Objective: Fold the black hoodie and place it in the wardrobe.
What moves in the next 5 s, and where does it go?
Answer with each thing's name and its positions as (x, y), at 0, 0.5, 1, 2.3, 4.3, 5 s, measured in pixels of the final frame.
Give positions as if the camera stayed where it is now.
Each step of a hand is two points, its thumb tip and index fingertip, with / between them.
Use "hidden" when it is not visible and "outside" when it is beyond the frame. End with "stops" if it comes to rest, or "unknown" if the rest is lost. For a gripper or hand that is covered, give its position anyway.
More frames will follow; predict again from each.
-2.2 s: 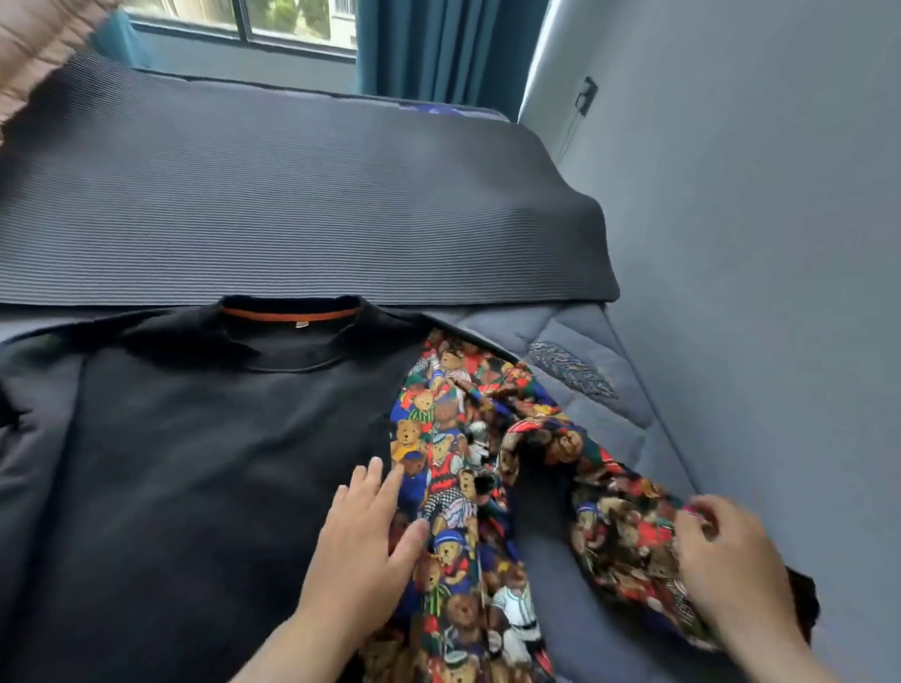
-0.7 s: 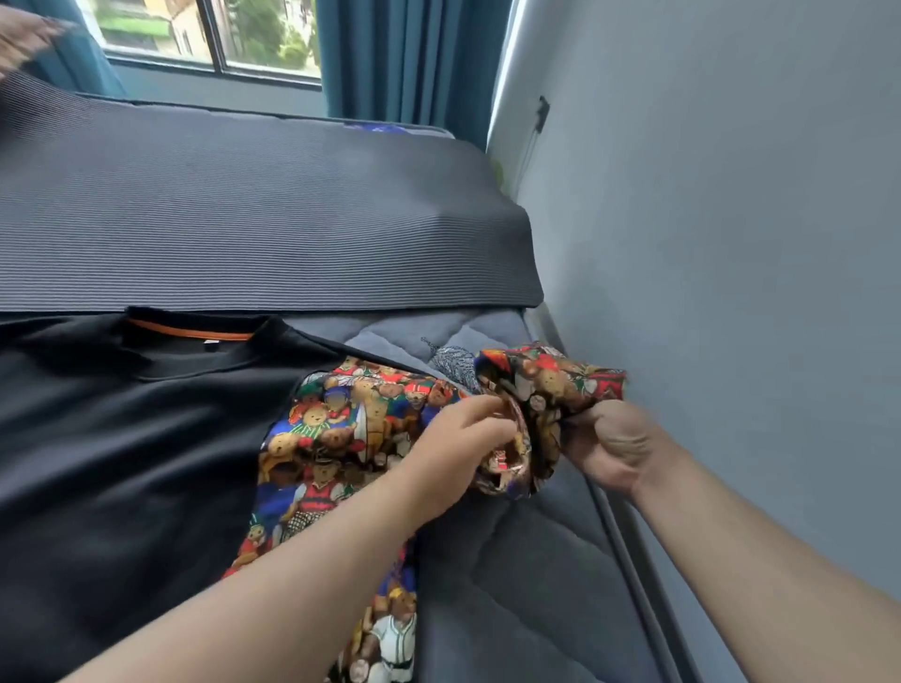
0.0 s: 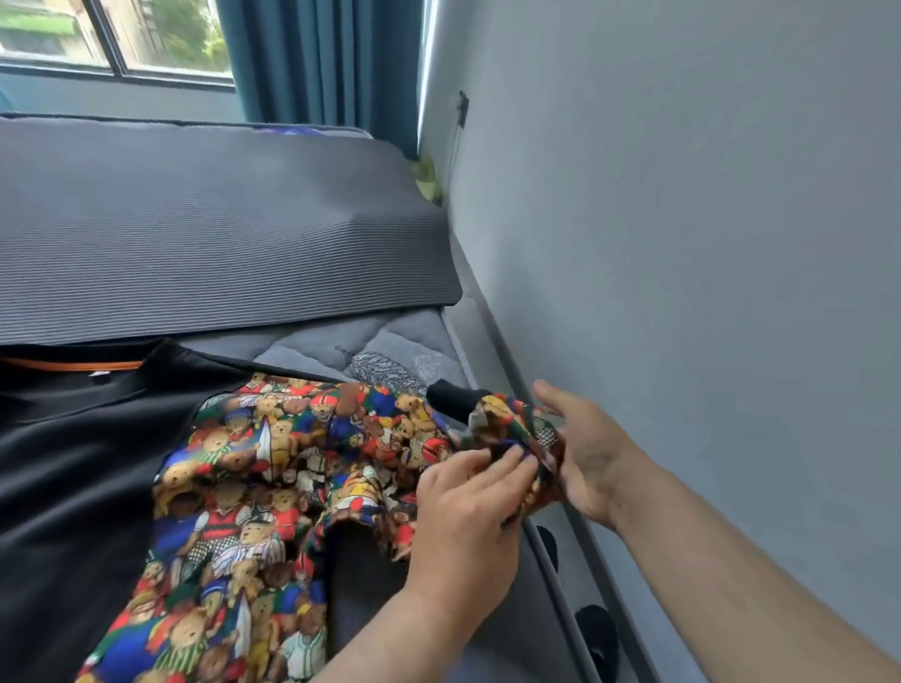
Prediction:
black sweatshirt with teddy-bear print sleeve: (106, 563) (107, 537) (269, 509) outside outside outside
left hand: (511, 503)/(535, 458) (625, 491)/(617, 395) (711, 401)/(697, 321) outside outside unknown

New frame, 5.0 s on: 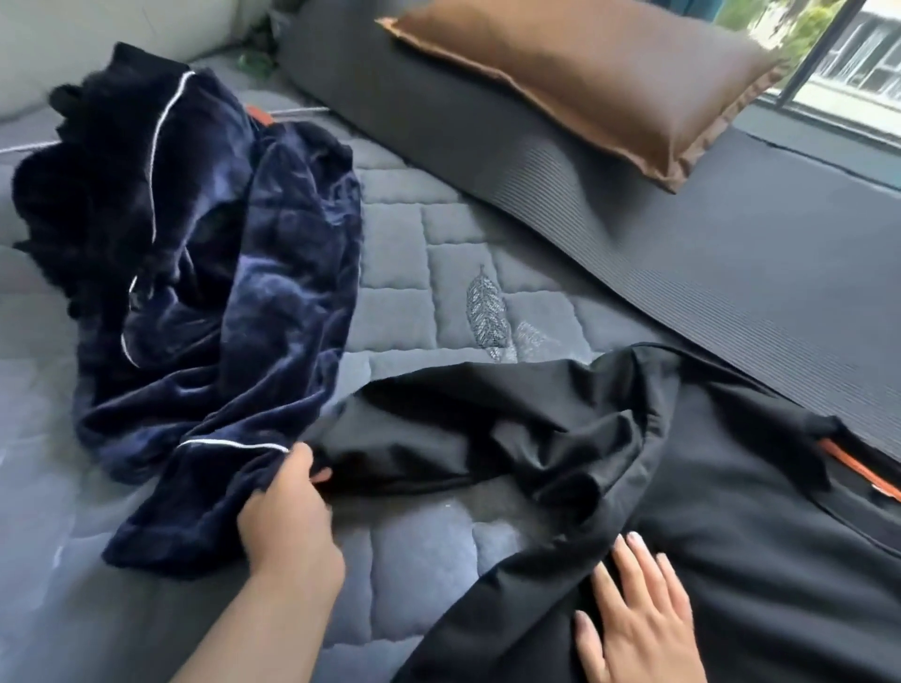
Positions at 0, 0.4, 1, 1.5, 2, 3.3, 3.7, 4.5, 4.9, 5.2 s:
black sweatshirt with teddy-bear print sleeve: (718, 577) (743, 529) (729, 560) (682, 515) (669, 460) hidden hidden outside outside outside
left hand: (305, 439)/(312, 444) (322, 165)/(343, 187) (431, 350)/(408, 358) (409, 297)/(397, 283) (465, 165)/(496, 155) unknown
right hand: (575, 618)/(583, 561) (580, 587)/(580, 535) (579, 626)/(584, 543) (522, 426)/(573, 374) (521, 421)/(566, 376) unknown

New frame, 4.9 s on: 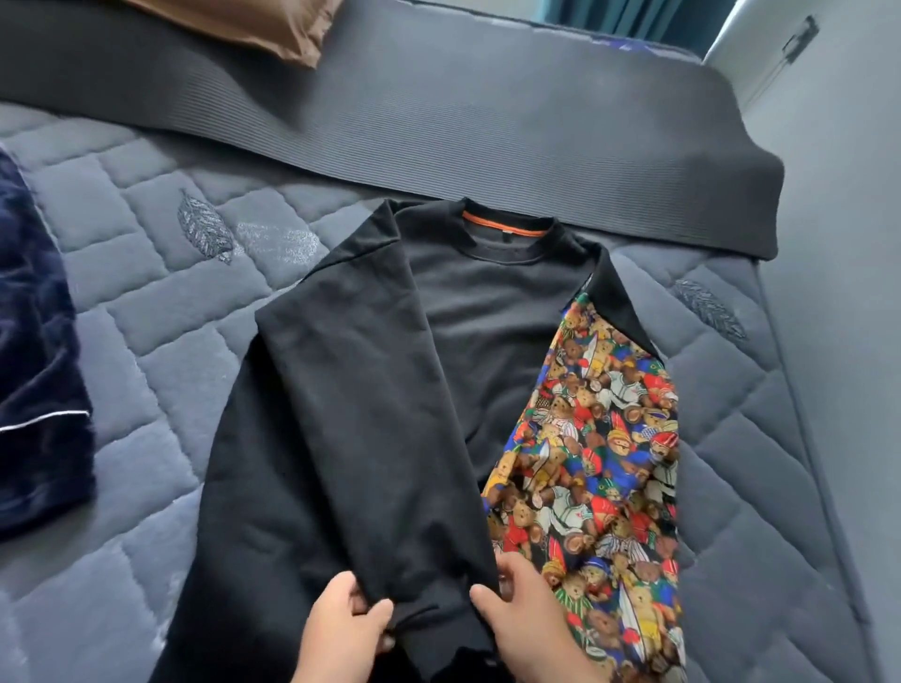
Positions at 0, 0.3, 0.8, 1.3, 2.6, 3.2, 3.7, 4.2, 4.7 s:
black sweatshirt with teddy-bear print sleeve: (443, 465) (447, 451) (455, 447) (454, 455) (493, 302) (480, 307) (481, 298) (473, 355) (519, 355)
left hand: (385, 615)/(385, 595) (365, 622)/(334, 618) (222, 614)/(221, 602) (186, 667)/(207, 642) (392, 171)/(368, 144) (445, 284)/(426, 239) (377, 347)/(349, 372) (337, 394)/(326, 384) (251, 254)/(249, 247)
right hand: (465, 601)/(473, 589) (484, 607)/(503, 594) (617, 669)/(628, 676) outside (639, 230)/(655, 230) (534, 303)/(547, 273) (574, 417)/(569, 427) (580, 458)/(578, 447) (773, 426)/(774, 430)

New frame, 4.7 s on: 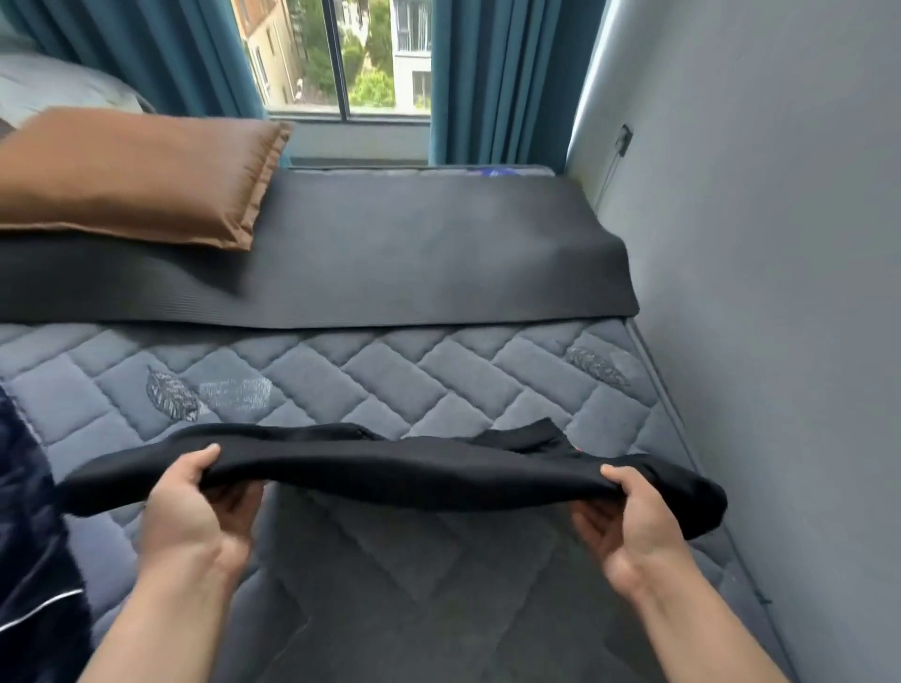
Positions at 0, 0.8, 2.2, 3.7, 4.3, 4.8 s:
black sweatshirt with teddy-bear print sleeve: (408, 468) (438, 535) (429, 483) (349, 494) (351, 484) (355, 500)
left hand: (215, 445)/(214, 446) (241, 434)/(245, 428) (470, 481)/(454, 440) (326, 424)/(309, 390) (322, 436)/(310, 409) (299, 461)/(262, 477)
right hand: (597, 470)/(594, 474) (615, 430)/(606, 453) (570, 478)/(571, 467) (365, 421)/(374, 382) (367, 442)/(384, 407) (399, 439)/(416, 450)

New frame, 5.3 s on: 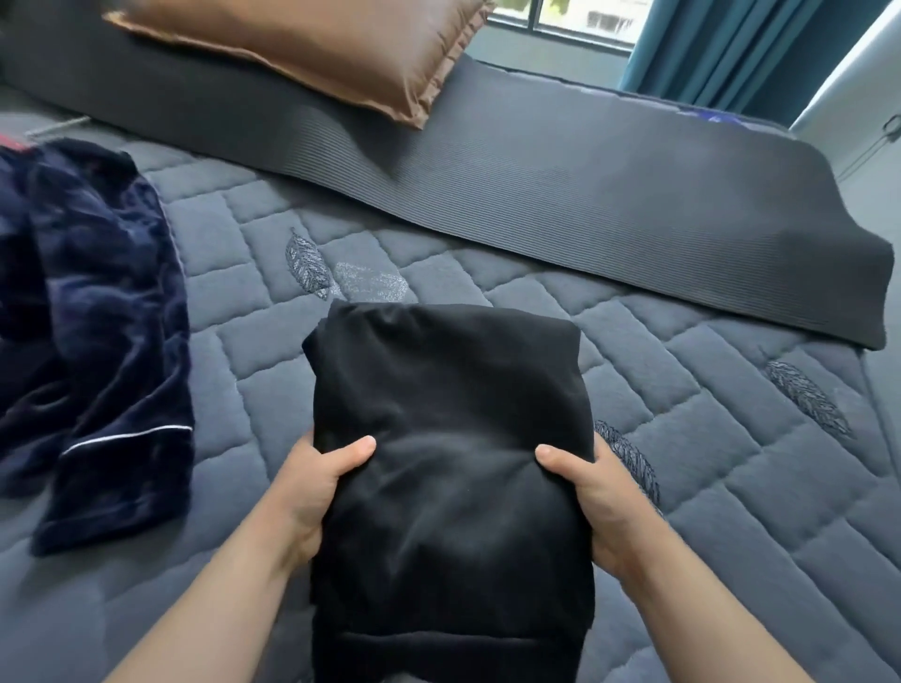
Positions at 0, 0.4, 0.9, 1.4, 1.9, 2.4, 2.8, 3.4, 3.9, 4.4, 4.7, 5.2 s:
black sweatshirt with teddy-bear print sleeve: (450, 486) (117, 506) hidden hidden hidden hidden hidden hidden hidden hidden hidden hidden
left hand: (374, 445)/(373, 417) outside unknown
right hand: (532, 456)/(529, 421) (421, 317)/(419, 244) unknown

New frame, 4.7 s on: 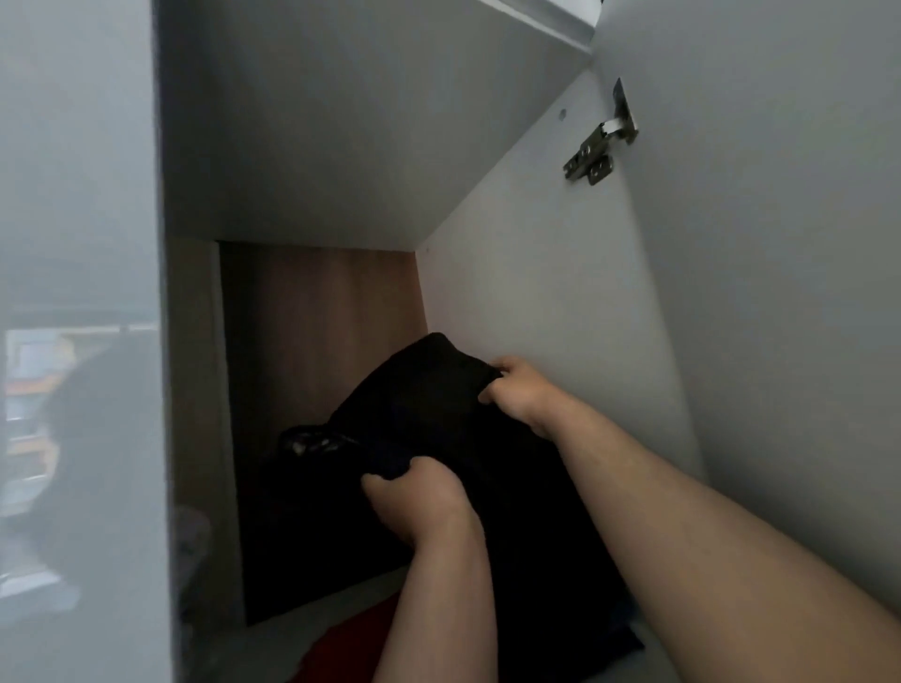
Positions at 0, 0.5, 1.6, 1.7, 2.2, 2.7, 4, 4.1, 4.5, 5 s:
black sweatshirt with teddy-bear print sleeve: (458, 472) (451, 503) (466, 561) (466, 560) (453, 566) (458, 571) (434, 656) stops
left hand: (419, 475)/(373, 464) (405, 527)/(351, 512) (476, 551)/(429, 550) (475, 552)/(432, 551) (510, 579)/(424, 562) (505, 598)/(426, 580) outside outside unknown
right hand: (482, 401)/(474, 383) (474, 453)/(467, 433) (494, 538)/(490, 517) (493, 543)/(494, 517) (527, 560)/(529, 523) (539, 580)/(544, 538) outside outside unknown

